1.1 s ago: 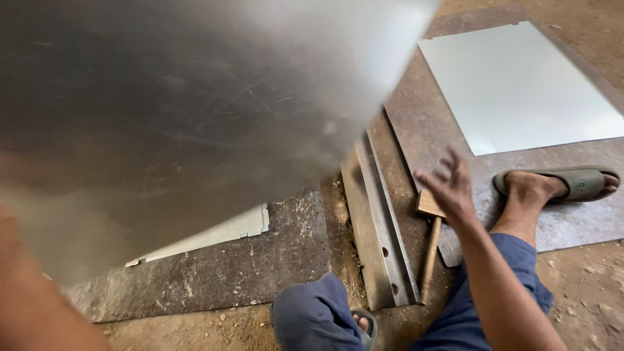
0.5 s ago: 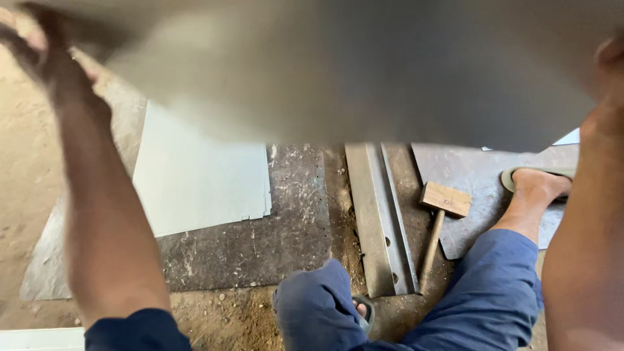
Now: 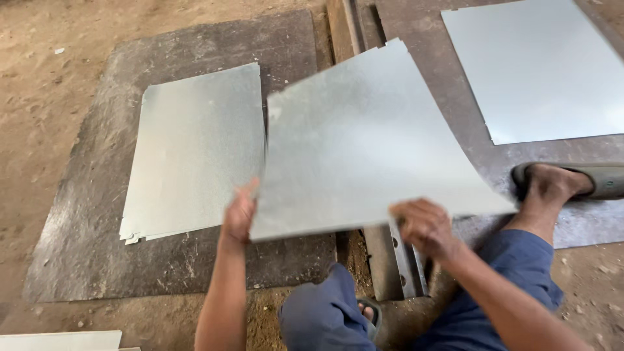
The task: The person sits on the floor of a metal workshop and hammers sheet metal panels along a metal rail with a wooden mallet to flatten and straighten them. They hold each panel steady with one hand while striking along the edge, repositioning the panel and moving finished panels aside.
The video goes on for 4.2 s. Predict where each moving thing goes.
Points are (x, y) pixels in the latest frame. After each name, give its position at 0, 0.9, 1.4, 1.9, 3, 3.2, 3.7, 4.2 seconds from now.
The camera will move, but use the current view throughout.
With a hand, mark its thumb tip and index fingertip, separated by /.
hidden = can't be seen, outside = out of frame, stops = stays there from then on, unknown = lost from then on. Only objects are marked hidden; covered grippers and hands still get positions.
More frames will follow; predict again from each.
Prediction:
silver sheet metal panel: (356, 151) (319, 178) (300, 172) (302, 169) (298, 177) (296, 177) (295, 181) (298, 184)
wooden mallet: (449, 215) (449, 215) (449, 215) (451, 214) (441, 260) (419, 266) (493, 275) (526, 263)
left hand: (241, 188)/(263, 182) (251, 218)/(229, 207) (381, 209)/(389, 180) stops
right hand: (383, 244)/(405, 243) (403, 229)/(406, 251) (386, 212)/(393, 231) (425, 235)/(443, 243) (446, 320)/(444, 335) (441, 322)/(438, 332) (447, 314)/(443, 330) (460, 312)/(448, 330)

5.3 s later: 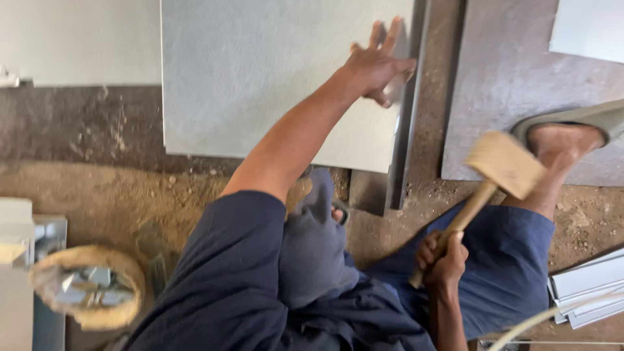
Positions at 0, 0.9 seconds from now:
wooden mallet: (487, 187) (416, 140)
left hand: (382, 105)/(410, 66) (391, 128)/(410, 91)
right hand: (445, 233)/(431, 241) (408, 183)/(397, 200)

